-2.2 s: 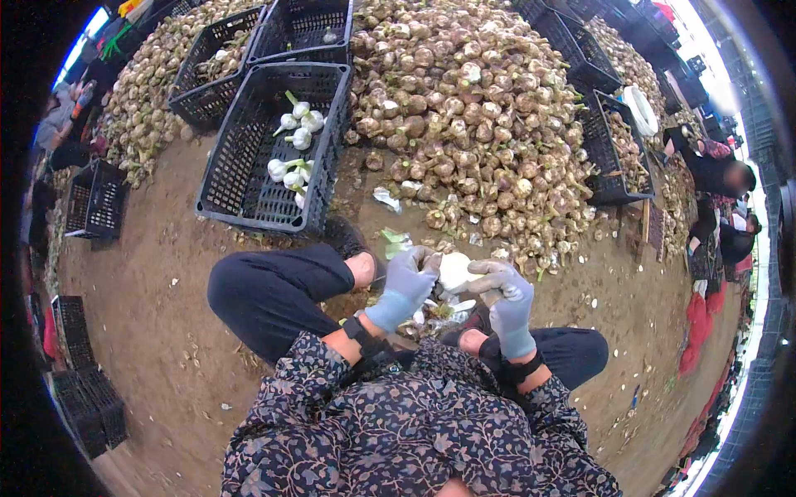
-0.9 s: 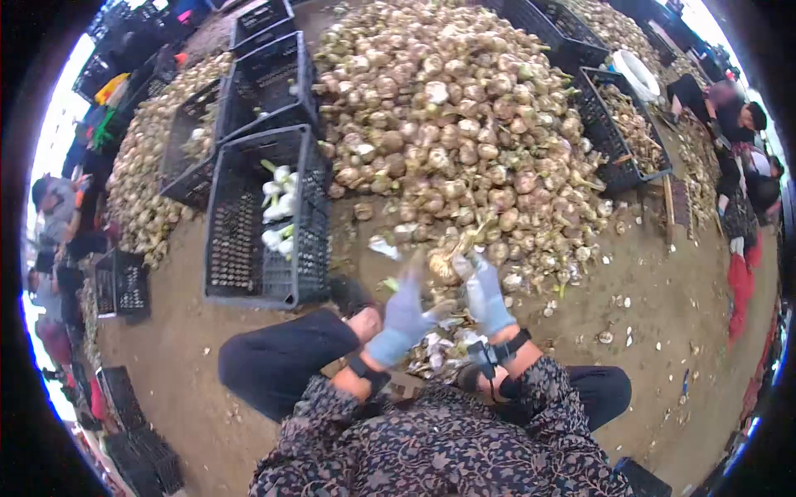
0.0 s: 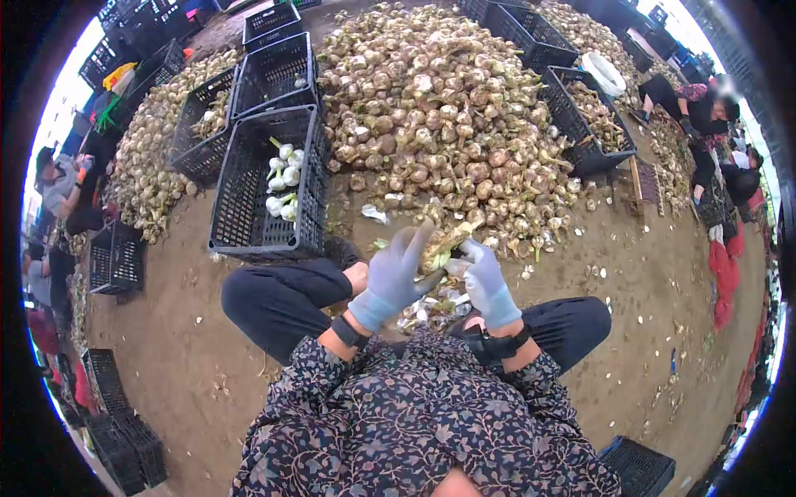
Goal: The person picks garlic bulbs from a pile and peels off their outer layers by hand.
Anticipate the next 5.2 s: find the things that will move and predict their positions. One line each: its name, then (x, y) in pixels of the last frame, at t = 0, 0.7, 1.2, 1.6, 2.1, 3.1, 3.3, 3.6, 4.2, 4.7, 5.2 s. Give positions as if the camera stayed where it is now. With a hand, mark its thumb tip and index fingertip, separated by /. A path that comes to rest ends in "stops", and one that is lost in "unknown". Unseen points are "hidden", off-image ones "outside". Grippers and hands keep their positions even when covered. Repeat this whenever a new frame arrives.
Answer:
garlic bulb with green stem: (434, 253) (424, 257) (418, 234) (408, 255) (378, 231) (264, 196) stops
purple-tinged garlic bulb: hidden hidden hidden hidden hidden hidden hidden (474, 202) (439, 216) (432, 243) (433, 239)
left hand: (440, 272)/(426, 221) (435, 276)/(414, 218) (404, 217)/(424, 222) (407, 231)/(414, 224) (360, 212)/(387, 201) (281, 84)/(281, 75) (444, 163)/(445, 163) (484, 225)/(485, 212) (432, 228)/(433, 220) (449, 251)/(439, 225) (444, 252)/(428, 219)
right hand: (449, 266)/(444, 251) (443, 260)/(435, 248) (444, 247)/(441, 234) (433, 266)/(424, 264) (454, 288)/(453, 281) (557, 190)/(555, 177) (567, 173)/(563, 161) (587, 168)/(583, 160) (478, 228)/(489, 200) (438, 235)/(429, 223) (463, 251)/(456, 231)

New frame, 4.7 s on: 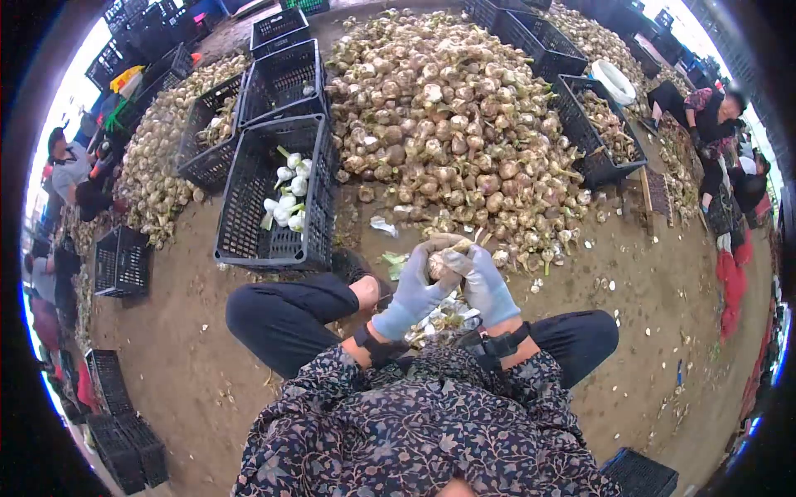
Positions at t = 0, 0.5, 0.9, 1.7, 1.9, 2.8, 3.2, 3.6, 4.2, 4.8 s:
purple-tinged garlic bulb: (443, 263) (440, 260) (439, 263) (427, 284) (428, 283) (438, 297) (438, 293) (443, 278) (301, 185) (270, 229)
left hand: (460, 273)/(450, 245) (455, 272)/(439, 238) (438, 250)/(451, 247) (424, 258)/(446, 280) (424, 263)/(443, 272) (439, 272)/(446, 288) (451, 291)/(452, 289) (428, 258)/(436, 274) (435, 300)/(430, 293) (433, 271)/(425, 265)
right hand: (449, 256)/(440, 242) (474, 272)/(467, 251) (470, 272)/(465, 261) (461, 259)/(463, 246) (447, 283)/(449, 257) (458, 260)/(454, 250) (449, 258)/(447, 252) (444, 285)/(430, 261) (348, 188)/(349, 174) (437, 244)/(439, 233)

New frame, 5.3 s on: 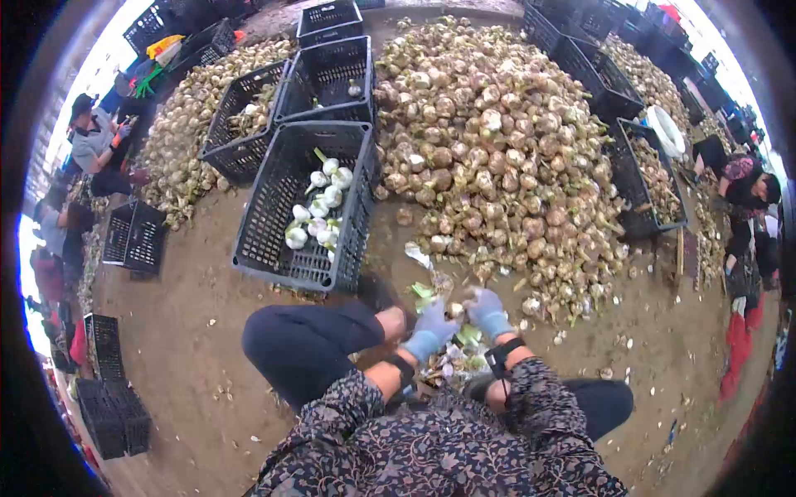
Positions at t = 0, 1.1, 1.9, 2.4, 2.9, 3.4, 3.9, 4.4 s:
garlic bulb with short stem: (458, 307) (499, 345) (470, 345) (460, 332) (464, 336) (473, 355) (470, 332) (499, 295)
left hand: (459, 315)/(447, 293) (507, 362)/(501, 325) (466, 311)/(478, 320) (445, 312)/(467, 324) (448, 319)/(466, 317) (472, 340)/(486, 333) (459, 309)/(475, 318) (464, 330)/(465, 310)
right hand: (463, 303)/(465, 298) (509, 351)/(509, 327) (471, 392)/(463, 379) (485, 347)/(499, 311) (488, 351)/(486, 339) (489, 316)/(492, 309) (476, 350)/(470, 329) (521, 306)/(512, 289)

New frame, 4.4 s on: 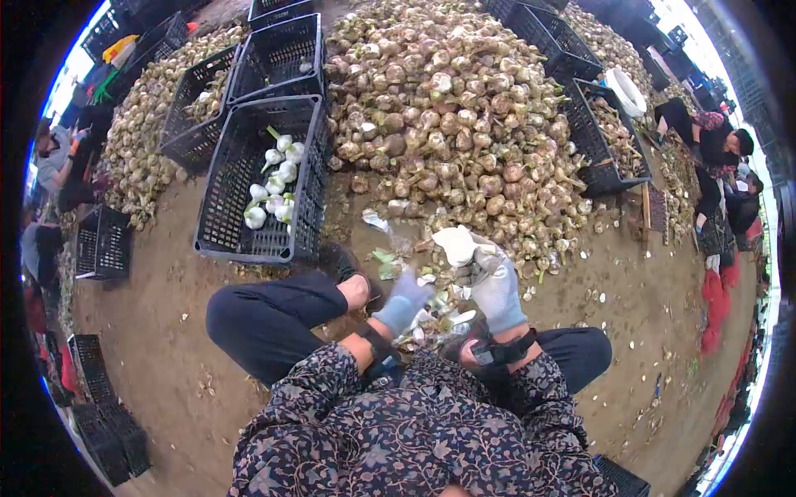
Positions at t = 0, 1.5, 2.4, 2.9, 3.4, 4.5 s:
large garlic bulb with stem: hidden hidden (461, 259) (430, 279) (436, 275) (436, 299)
left hand: (428, 290)/(427, 270) (473, 203)/(473, 197) (472, 274)/(460, 247) (445, 296)/(431, 260) (416, 259)/(442, 269) (424, 290)/(440, 283)
right hand: (478, 254)/(468, 238) (630, 205)/(620, 193) (476, 255)/(474, 250) (458, 285)/(450, 272) (460, 284)/(454, 278) (453, 301)/(450, 286)

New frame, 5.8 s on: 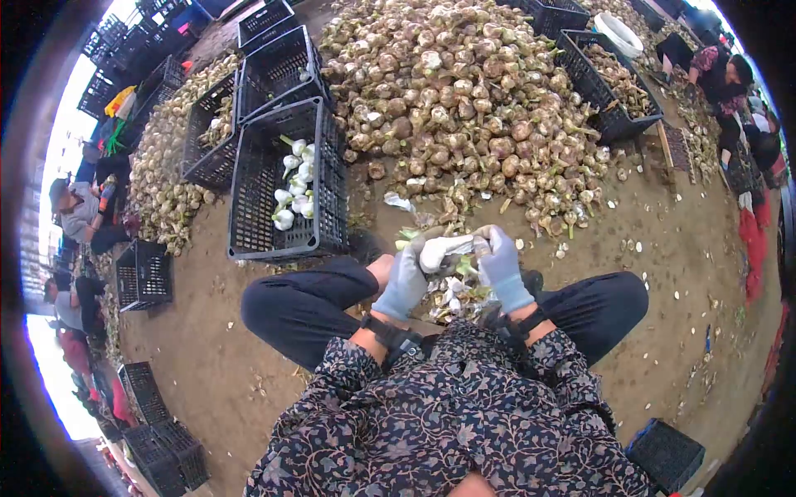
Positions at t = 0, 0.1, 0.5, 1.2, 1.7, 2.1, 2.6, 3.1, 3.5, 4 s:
large garlic bulb with stem: (434, 253) (432, 251) (404, 245) (445, 253) (448, 249) (454, 253) (453, 253) (443, 253) (449, 275) (446, 264)
left hand: (421, 238)/(441, 233) (417, 234)/(437, 224) (388, 228)/(413, 208) (458, 267)/(448, 232) (461, 265)/(450, 235) (465, 267)/(452, 239) (443, 245)/(457, 248) (421, 241)/(445, 234) (444, 266)/(459, 256) (440, 250)/(449, 250)
right hand: (473, 241)/(473, 239) (481, 239)/(482, 237) (459, 259)/(458, 237) (442, 259)/(451, 231) (470, 255)/(461, 241) (479, 251)/(468, 244) (471, 254)/(467, 254) (465, 263)/(452, 257) (493, 218)/(482, 201) (461, 270)/(460, 256)

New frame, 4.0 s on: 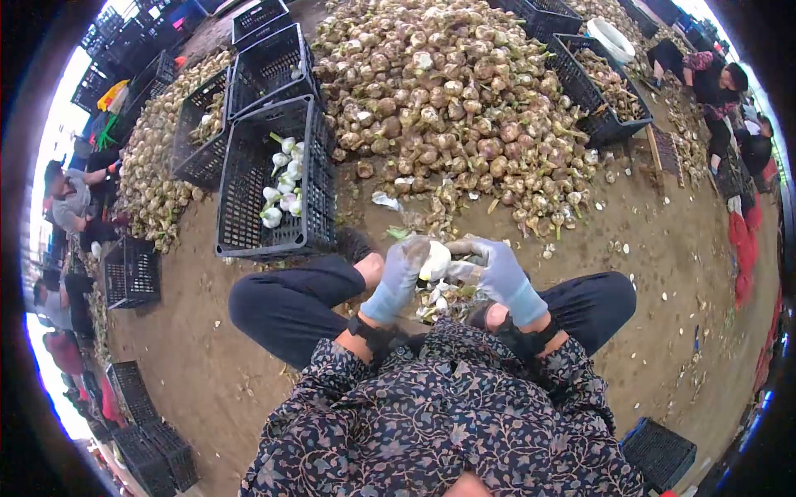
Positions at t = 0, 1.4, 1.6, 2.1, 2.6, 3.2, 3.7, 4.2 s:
large garlic bulb with stem: (434, 261) (452, 264) (464, 249) (476, 231) (470, 233) (503, 234) (517, 217) (492, 191)
left hand: (428, 247)/(437, 247) (443, 244)/(439, 257) (443, 232)/(446, 246) (463, 243)/(459, 243) (439, 244)/(444, 242) (472, 239)/(477, 247) (459, 237)/(458, 240) (483, 214)/(486, 216)
right hand: (449, 267)/(448, 253) (459, 269)/(458, 248) (463, 259)/(459, 231) (480, 245)/(482, 224) (468, 250)/(471, 228) (492, 247)/(499, 232) (542, 216)/(527, 203) (503, 193)/(499, 181)

